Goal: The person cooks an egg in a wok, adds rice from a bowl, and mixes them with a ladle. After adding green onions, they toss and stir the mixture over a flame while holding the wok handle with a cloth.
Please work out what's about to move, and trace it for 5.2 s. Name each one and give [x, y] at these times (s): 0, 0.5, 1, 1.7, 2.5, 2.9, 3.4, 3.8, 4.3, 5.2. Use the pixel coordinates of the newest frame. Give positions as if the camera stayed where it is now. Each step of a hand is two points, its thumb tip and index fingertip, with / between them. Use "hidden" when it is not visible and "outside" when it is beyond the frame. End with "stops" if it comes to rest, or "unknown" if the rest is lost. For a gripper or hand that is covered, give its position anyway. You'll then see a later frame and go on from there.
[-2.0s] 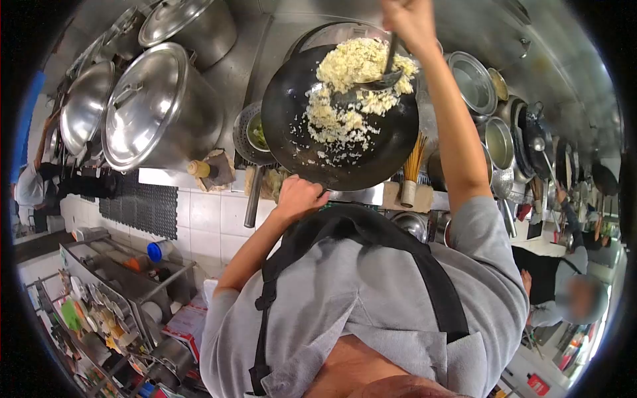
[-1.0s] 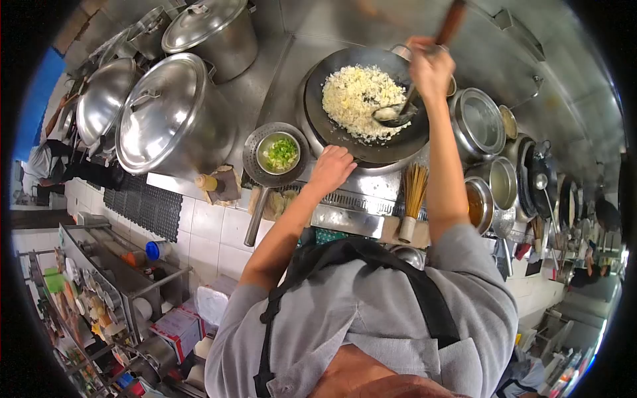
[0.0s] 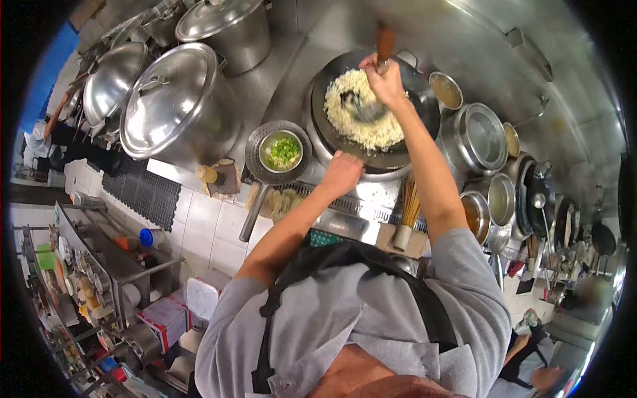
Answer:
black wok: [374, 109] [374, 109] [366, 127] [367, 136] [354, 148] [371, 119] [374, 110] stops
metal ladle with wooden handle: [378, 80] [432, 76] [404, 97] [378, 119] [409, 115] [421, 78] [431, 96] [397, 158] [421, 153] [442, 177]
left hand: [363, 170]/[357, 168] [363, 171]/[356, 171] [344, 208]/[333, 208] [357, 192]/[343, 189] [347, 210]/[329, 207] [355, 188]/[341, 189] [359, 253]/[361, 251] [365, 263]/[374, 255] [348, 259]/[348, 257] [264, 189]/[266, 187]
right hand: [368, 68]/[363, 68] [433, 48]/[431, 45] [400, 51]/[402, 70] [377, 71]/[382, 88] [414, 61]/[417, 83] [423, 39]/[416, 41] [432, 65]/[429, 64] [401, 163]/[396, 148] [423, 171]/[426, 148] [455, 207]/[452, 173]

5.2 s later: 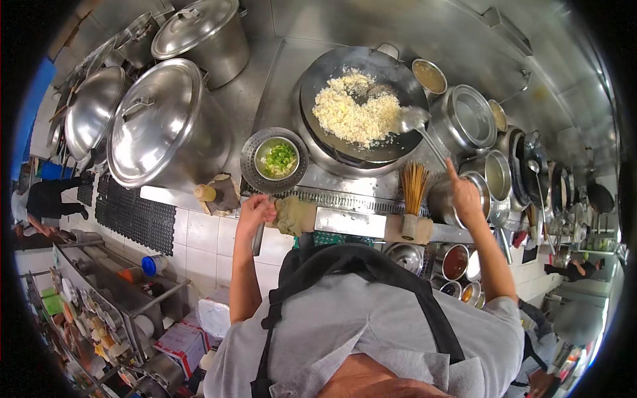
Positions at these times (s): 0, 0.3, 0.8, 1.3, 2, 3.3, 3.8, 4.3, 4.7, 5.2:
black wok: [364, 104] [364, 104] [364, 104] [364, 104] [364, 104] [364, 104] [364, 104] [365, 106] [353, 129] [359, 120]
metal ladle with wooden handle: [442, 162] [406, 116] [399, 120] [398, 124] [384, 140] [435, 145] [385, 155] [391, 164] [403, 196] [397, 196]
left hand: [267, 200]/[268, 197] [272, 197]/[274, 194] [273, 210]/[275, 205] [269, 208]/[271, 202] [279, 205]/[283, 200] [262, 193]/[264, 188] [320, 185]/[319, 176] [365, 170]/[358, 169] [364, 190]/[348, 192] [362, 189]/[351, 192]
right hand: [458, 189]/[451, 157] [422, 137]/[413, 110] [406, 144]/[408, 118] [397, 139]/[404, 116] [387, 152]/[390, 130] [448, 170]/[440, 142] [396, 181]/[393, 151] [411, 195]/[405, 166] [422, 234]/[417, 204] [409, 225]/[409, 194]

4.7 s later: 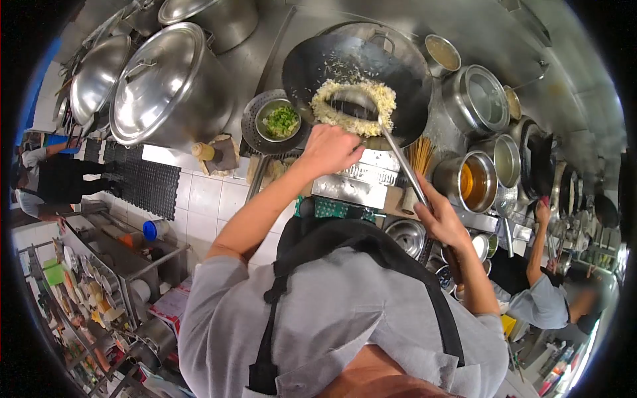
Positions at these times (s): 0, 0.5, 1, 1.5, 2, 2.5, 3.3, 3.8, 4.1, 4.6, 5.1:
black wok: [356, 92] [364, 84] [367, 86] [362, 88] [370, 89] [362, 90] [371, 87] [368, 90] [368, 89] [373, 72] [370, 74]
metal ladle with wooden handle: [403, 161] [396, 159] [392, 150] [425, 118] [383, 60] [396, 49] [369, 62] [388, 48] [383, 61] [423, 27] [423, 66]
left hand: [361, 151]/[345, 152] [361, 151]/[349, 153] [369, 154]/[356, 155] [363, 143]/[348, 144] [352, 156]/[341, 156] [339, 164]/[329, 164] [355, 155]/[345, 154] [348, 163]/[335, 162] [365, 147]/[352, 145] [369, 127]/[361, 126] [367, 230]/[378, 215]
right hand: [420, 204]/[418, 172] [407, 193]/[409, 161] [407, 188]/[407, 153] [419, 109]/[424, 106] [397, 9]/[400, 10] [390, 4]/[389, 13] [352, 21]/[362, 24] [368, 17]/[377, 28] [364, 27]/[378, 35] outside [424, 37]/[420, 39]

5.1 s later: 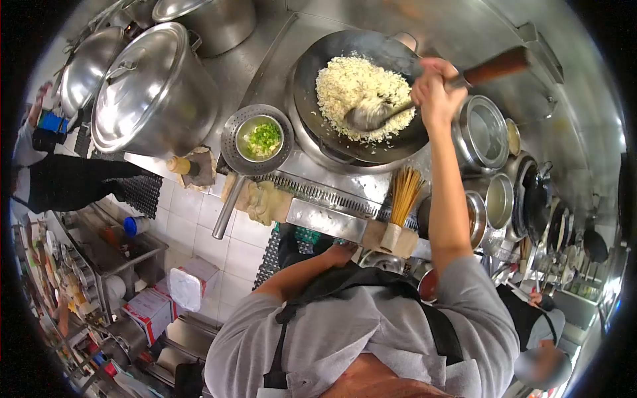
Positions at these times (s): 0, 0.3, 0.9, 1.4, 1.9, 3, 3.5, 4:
metal ladle with wooden handle: [423, 99] [410, 91] [396, 143] [382, 155] [390, 175] [390, 175] [390, 175] [382, 166]
small steel bowl: [260, 138] [260, 138] [260, 138] [252, 125] [363, 49] outside outside hidden
left hand: [344, 259]/[357, 245] [348, 260]/[359, 247] [256, 172]/[254, 166] [233, 136]/[236, 135] [333, 58]/[340, 50] [320, 366]/[323, 361] [309, 329]/[310, 324] [295, 269]/[295, 266]
right hand: [429, 66]/[423, 68] [405, 63]/[399, 59] [400, 158]/[395, 143] [389, 205]/[397, 175] [413, 275]/[422, 268] outside [300, 359]/[299, 355] [389, 206]/[406, 185]

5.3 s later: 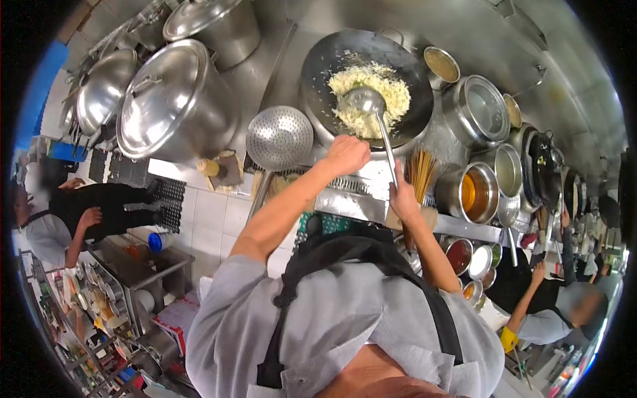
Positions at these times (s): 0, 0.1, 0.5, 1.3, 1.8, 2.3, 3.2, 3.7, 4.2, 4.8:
black wok: [367, 90] [355, 102] [360, 110] [372, 97] [374, 89] [374, 87] [364, 104] [371, 101] [357, 126] [360, 120]
metal ladle with wooden handle: [386, 144] [388, 150] [394, 143] [395, 137] [430, 132] [406, 100] [402, 151] [440, 77] [405, 55] [418, 73]
left hand: [369, 153]/[358, 156] [363, 159]/[349, 162] [353, 187]/[346, 185] [372, 172]/[361, 173] [368, 146]/[364, 140] [311, 198]/[310, 193] [358, 183]/[346, 185] [354, 175]/[343, 176] [340, 199]/[327, 198] [358, 184]/[344, 183]
right hand: [394, 189]/[401, 162] [400, 201]/[406, 171] [401, 180]/[408, 152] [407, 171]/[411, 143] [435, 164]/[442, 143] [404, 111]/[408, 98] [408, 189]/[411, 160] [459, 41]/[459, 45] [399, 2]/[397, 12] [410, 13]/[409, 38]

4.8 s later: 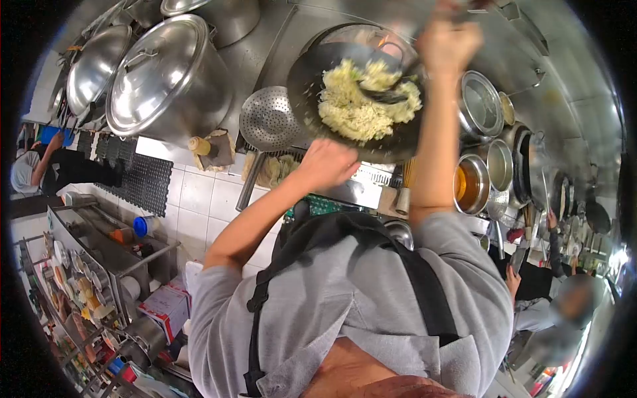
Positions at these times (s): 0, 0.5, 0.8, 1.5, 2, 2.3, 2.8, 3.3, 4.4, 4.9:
black wok: [360, 103] [367, 88] [355, 114] [363, 92] [368, 73] stops
metal ladle with wooden handle: [423, 62] [374, 62] [433, 61] [399, 48] [405, 44] [412, 72] [397, 61] [383, 120] [379, 138] [385, 124]
yellowish squeeze bottle: [200, 146] [200, 146] [200, 146] [200, 146] [200, 146] [200, 146] [198, 144] [251, 109] [358, 39] [246, 84]
left hand: [357, 166]/[342, 164] [362, 154]/[348, 154] [356, 181]/[339, 179] [355, 169]/[344, 167] [297, 136]/[295, 130] [201, 162]/[189, 158] [212, 147]/[203, 141] [264, 124]/[254, 111] [353, 49]/[346, 42] [253, 92]/[244, 87]
right hand: [426, 4]/[420, 27] [367, 23]/[374, 26] outside/[446, 10] [393, 8]/[393, 9] [405, 10]/[400, 17] [425, 49]/[421, 48] [392, 40]/[391, 37] [380, 144]/[388, 123] [428, 214]/[431, 203] [386, 150]/[395, 127]

